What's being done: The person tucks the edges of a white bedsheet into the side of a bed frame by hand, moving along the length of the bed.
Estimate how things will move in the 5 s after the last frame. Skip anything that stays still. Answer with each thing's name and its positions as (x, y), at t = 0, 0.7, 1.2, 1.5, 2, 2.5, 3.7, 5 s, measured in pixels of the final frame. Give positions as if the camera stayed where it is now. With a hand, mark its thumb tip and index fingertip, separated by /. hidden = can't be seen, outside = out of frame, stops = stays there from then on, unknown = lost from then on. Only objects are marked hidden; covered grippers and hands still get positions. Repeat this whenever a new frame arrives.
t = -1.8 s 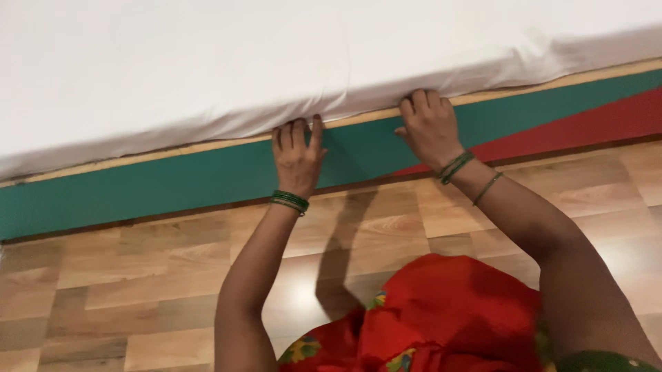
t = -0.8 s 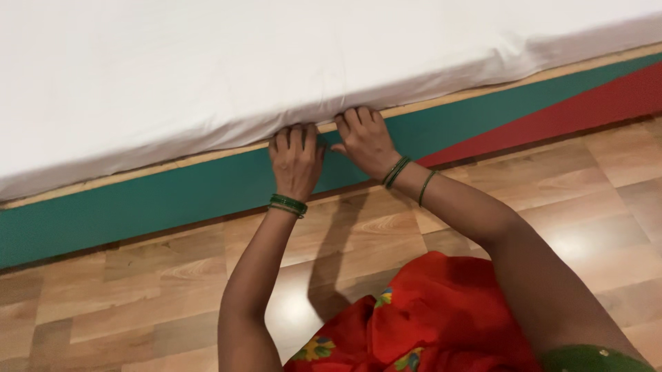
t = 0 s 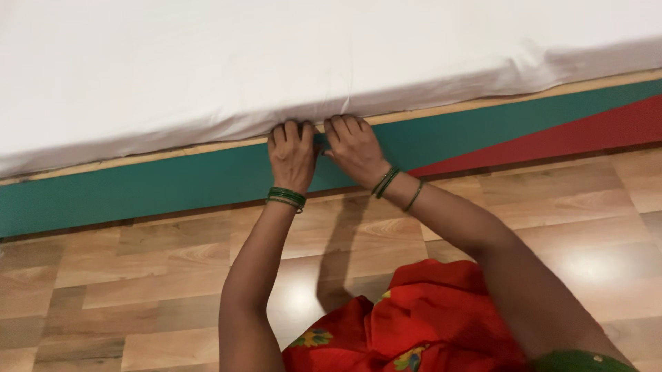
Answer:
white bedsheet: (310, 60) (315, 49) (319, 46) (310, 55) (301, 48) (314, 53) (353, 58) (273, 63)
left hand: (315, 144)/(307, 125) (291, 108)/(289, 111) (283, 118)/(275, 126) (222, 104)/(243, 123) (226, 115)/(241, 133) (302, 155)/(289, 125) (293, 149)/(277, 130) (295, 157)/(288, 128)
right hand: (328, 154)/(326, 120) (326, 144)/(330, 122) (329, 140)/(335, 119) (325, 140)/(334, 117) (330, 90)/(324, 101) (331, 152)/(318, 120) (317, 136)/(316, 134) (317, 142)/(310, 114)

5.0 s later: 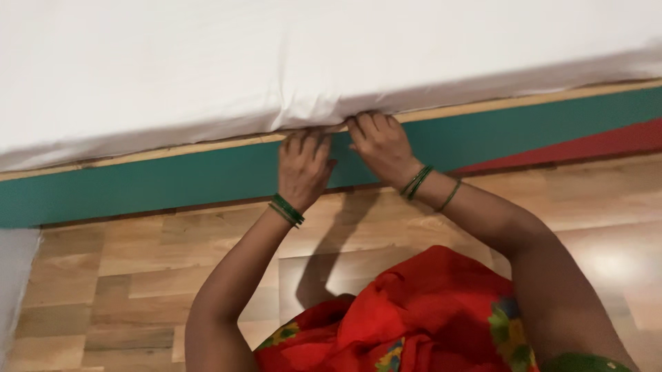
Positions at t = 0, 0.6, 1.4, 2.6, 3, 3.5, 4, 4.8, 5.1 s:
white bedsheet: (316, 64) (295, 67) (267, 66) (303, 65) (296, 72) (302, 75) (302, 76) (289, 80) (296, 78)
left hand: (332, 161)/(327, 131) (302, 146)/(303, 131) (300, 138)/(301, 134) (282, 139)/(275, 134) (301, 151)/(292, 128) (302, 150)/(295, 134) (288, 145)/(270, 127) (288, 140)/(265, 128) (295, 145)/(273, 133)
right hand: (356, 147)/(351, 118) (330, 153)/(328, 132) (325, 148)/(327, 135) (337, 151)/(342, 134) (341, 161)/(339, 126) (331, 160)/(324, 130) (322, 146)/(321, 124) (323, 154)/(324, 119) (313, 153)/(308, 121)

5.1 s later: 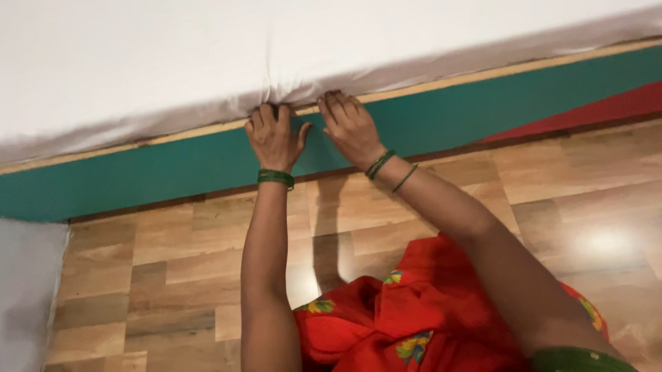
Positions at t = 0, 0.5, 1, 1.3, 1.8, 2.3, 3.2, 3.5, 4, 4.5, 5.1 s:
white bedsheet: (305, 54) (298, 45) (297, 48) (296, 50) (298, 45) (296, 50) (292, 45) (299, 44) (291, 55) (297, 53) (297, 53)
left hand: (307, 124)/(285, 113) (302, 128)/(279, 112) (287, 131)/(261, 110) (288, 128)/(262, 113) (278, 120)/(256, 115) (216, 93)/(227, 116) (254, 120)/(243, 108) (263, 134)/(253, 117) (261, 122)/(244, 113) (261, 122)/(253, 113) (291, 122)/(280, 109)
right hand: (326, 130)/(320, 96) (314, 126)/(314, 104) (321, 122)/(324, 99) (308, 136)/(301, 105) (296, 129)/(293, 109) (291, 128)/(291, 109) (278, 124)/(272, 108) (272, 130)/(268, 119) (310, 129)/(301, 100) (302, 132)/(299, 104) (316, 134)/(307, 109)

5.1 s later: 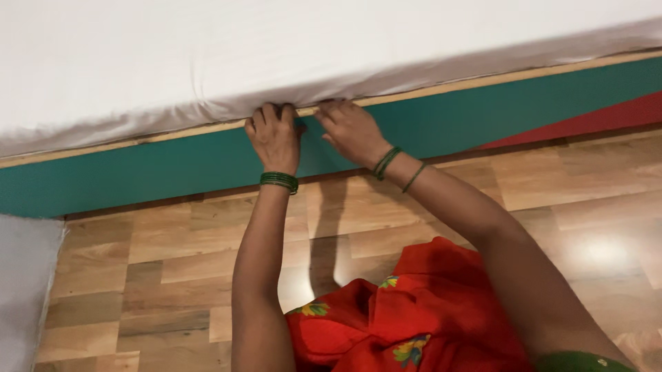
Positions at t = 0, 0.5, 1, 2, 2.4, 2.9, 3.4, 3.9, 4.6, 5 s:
white bedsheet: (310, 55) (313, 52) (307, 52) (311, 48) (308, 53) (296, 55) (256, 78) (241, 93) (249, 95) (264, 85)
left hand: (301, 125)/(291, 112) (302, 127)/(285, 117) (247, 99)/(260, 120) (296, 128)/(282, 114) (289, 135)/(283, 114) (282, 137)/(277, 114) (222, 162)/(197, 137) (218, 160)/(197, 140) (237, 159)/(219, 138) (229, 146)/(218, 134)
right hand: (326, 139)/(318, 112) (338, 128)/(340, 108) (335, 129)/(336, 111) (305, 128)/(299, 111) (305, 142)/(297, 110) (293, 129)/(290, 119) (309, 140)/(309, 129) (273, 171)/(261, 146) (256, 149)/(246, 134) (267, 147)/(251, 130)

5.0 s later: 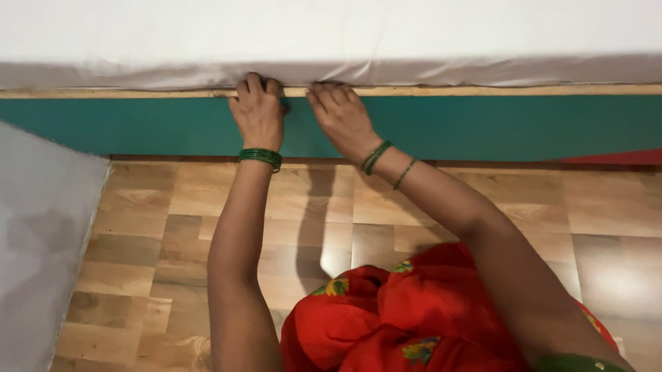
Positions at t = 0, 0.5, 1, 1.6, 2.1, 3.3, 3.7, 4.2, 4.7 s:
white bedsheet: (331, 43) (355, 40) (350, 38) (368, 37) (395, 32) (393, 56) (399, 50) (416, 47) (383, 63)
left hand: (281, 105)/(273, 90) (298, 113)/(282, 86) (316, 96)/(314, 86) (345, 107)/(343, 81) (343, 136)/(338, 118) (364, 93)/(375, 117) (363, 99)/(366, 120) (420, 94)/(413, 57) (397, 145)/(399, 86)
right hand: (323, 112)/(311, 90) (343, 109)/(337, 89) (341, 122)/(330, 97) (355, 113)/(350, 88) (392, 143)/(391, 118) (433, 96)/(415, 115) (429, 105)/(418, 118) (418, 105)/(434, 64) (417, 146)/(402, 100)

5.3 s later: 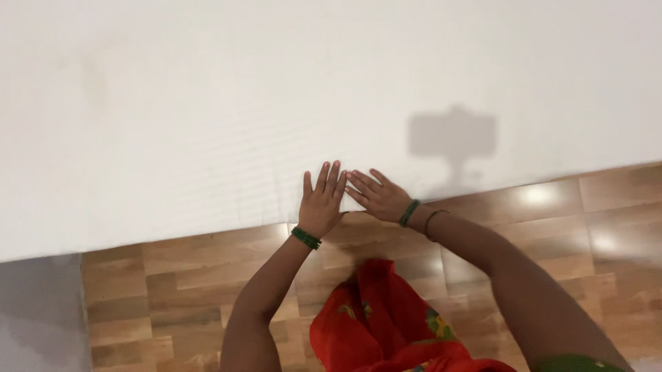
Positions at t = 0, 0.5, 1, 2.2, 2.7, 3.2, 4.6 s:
white bedsheet: (321, 106) (327, 94) (342, 107) (333, 122) (344, 109) (349, 105) (345, 94)
left hand: (348, 211)/(344, 171) (334, 187)/(342, 162) (333, 185)/(340, 161) (340, 198)/(321, 189) (334, 176)/(342, 184) (327, 185)/(332, 192) (348, 189)/(352, 203)
right hand: (359, 202)/(347, 184) (362, 197)/(346, 175) (359, 200)/(344, 174) (405, 165)/(404, 174) (408, 164)/(403, 175) (409, 168)/(405, 177) (420, 167)/(418, 181)

